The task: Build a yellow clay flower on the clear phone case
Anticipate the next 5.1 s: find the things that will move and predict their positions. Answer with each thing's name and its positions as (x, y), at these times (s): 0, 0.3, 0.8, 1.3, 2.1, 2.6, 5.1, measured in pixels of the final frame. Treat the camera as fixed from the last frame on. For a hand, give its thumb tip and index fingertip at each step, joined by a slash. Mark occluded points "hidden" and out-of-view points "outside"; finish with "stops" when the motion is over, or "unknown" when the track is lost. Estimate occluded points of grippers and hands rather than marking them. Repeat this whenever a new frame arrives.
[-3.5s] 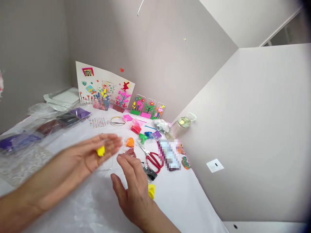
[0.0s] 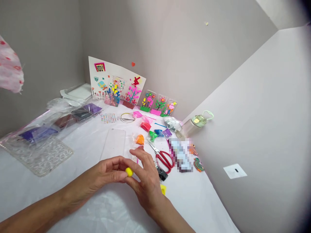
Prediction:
yellow clay piece: (129, 172) (126, 168) (124, 171) (119, 176) (114, 161) hidden hidden
yellow clay piece: hidden hidden hidden (126, 180) (133, 165) hidden hidden
left hand: (129, 171)/(135, 164) (128, 167)/(130, 167) (125, 170)/(123, 171) (125, 178)/(120, 178) (118, 153)/(122, 164) unknown
right hand: (121, 174)/(123, 159) (127, 172)/(125, 165) (125, 176)/(120, 168) (124, 186)/(123, 185) (129, 168)/(119, 166) (97, 180)/(88, 176) (76, 184)/(85, 137)

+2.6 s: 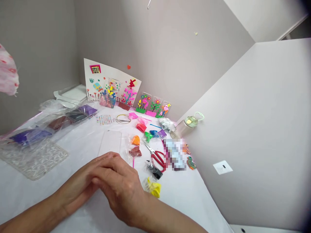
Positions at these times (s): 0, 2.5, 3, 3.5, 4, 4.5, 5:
yellow clay piece: hidden hidden (112, 168) (103, 129) (115, 141) (115, 142) (114, 139)
yellow clay piece: hidden hidden hidden (138, 153) (132, 162) stops
right hand: (95, 179)/(86, 176) (74, 184)/(83, 138) (128, 160)/(120, 149) (130, 151)/(130, 159) (126, 165)/(120, 167) stops

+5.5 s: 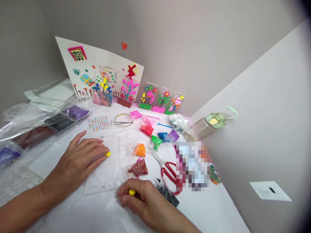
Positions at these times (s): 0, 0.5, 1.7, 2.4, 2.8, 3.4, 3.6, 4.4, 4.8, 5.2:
left hand: (104, 157)/(108, 155) (103, 156)/(109, 154) (96, 159)/(108, 155) stops
right hand: (121, 200)/(116, 203) (121, 200)/(115, 204) (120, 200)/(111, 192) stops

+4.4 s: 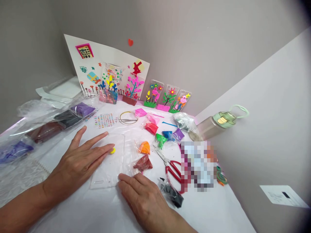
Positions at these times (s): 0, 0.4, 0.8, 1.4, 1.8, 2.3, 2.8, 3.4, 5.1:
left hand: (105, 155)/(114, 149) (105, 155)/(115, 150) (105, 155)/(116, 149) (110, 172)/(115, 151) (115, 180)/(118, 149) stops
right hand: (126, 193)/(117, 187) (125, 193)/(118, 187) (125, 194)/(118, 187) (125, 193)/(117, 187) (125, 193)/(117, 185) (125, 193)/(117, 185) (125, 193)/(117, 185) (125, 194)/(117, 185) outside/(100, 201)

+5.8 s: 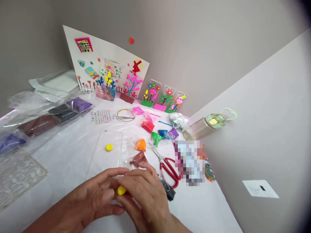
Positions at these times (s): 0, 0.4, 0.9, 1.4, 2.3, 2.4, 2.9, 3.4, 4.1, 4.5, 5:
yellow clay piece: (121, 190) (111, 184) (104, 197) (96, 195) (93, 190) (92, 188) (91, 187) (93, 190) (91, 190) (97, 212) (102, 205)
small plastic bag of yellow clay: (161, 221) (161, 221) (137, 216) (124, 203) (130, 195) (130, 194) (126, 196) (126, 194) (124, 199) (117, 209) (122, 193)
left hand: (113, 185)/(126, 171) (114, 183)/(118, 179) (119, 200)/(115, 210) (117, 198)/(111, 204) (116, 197)/(110, 198) (115, 194)/(107, 201) (112, 190)/(105, 197) (113, 192)/(106, 204) (113, 192)/(100, 202) (120, 228)/(99, 225) (120, 206)/(104, 216)
right hand: (116, 198)/(112, 187) (156, 193)/(154, 183) (140, 224)/(132, 209) (124, 211)/(119, 197) (130, 200)/(128, 191) (129, 200)/(127, 191) (124, 202)/(127, 190) (128, 199)/(126, 193) (126, 206)/(125, 198) outside/(112, 231) (123, 221)/(124, 231)

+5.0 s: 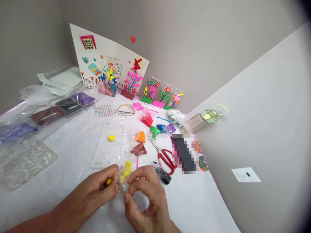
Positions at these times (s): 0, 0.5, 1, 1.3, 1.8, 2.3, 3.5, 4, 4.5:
yellow clay piece: (109, 181) (106, 177) (102, 173) (100, 170) hidden hidden (104, 167) (100, 165) (94, 162)
small plastic bag of yellow clay: (126, 173) (127, 178) (130, 190) (126, 180) (130, 178) (129, 180) (128, 182) (124, 191) (134, 185)
left hand: (125, 182)/(111, 191) (118, 173)/(111, 178) (121, 180)/(114, 188) (118, 168)/(112, 180) (115, 184)/(115, 192) (116, 177)/(125, 174) (120, 185)/(125, 177) (112, 190)/(117, 199) (101, 152)/(92, 170)
right hand: (127, 193)/(128, 198) (135, 177)/(135, 177) (187, 151)/(188, 141) (110, 228)/(128, 161) (126, 190)/(130, 163) (127, 193)/(130, 162) (129, 184)/(128, 189) (123, 192)/(122, 197) (135, 186)/(134, 189)

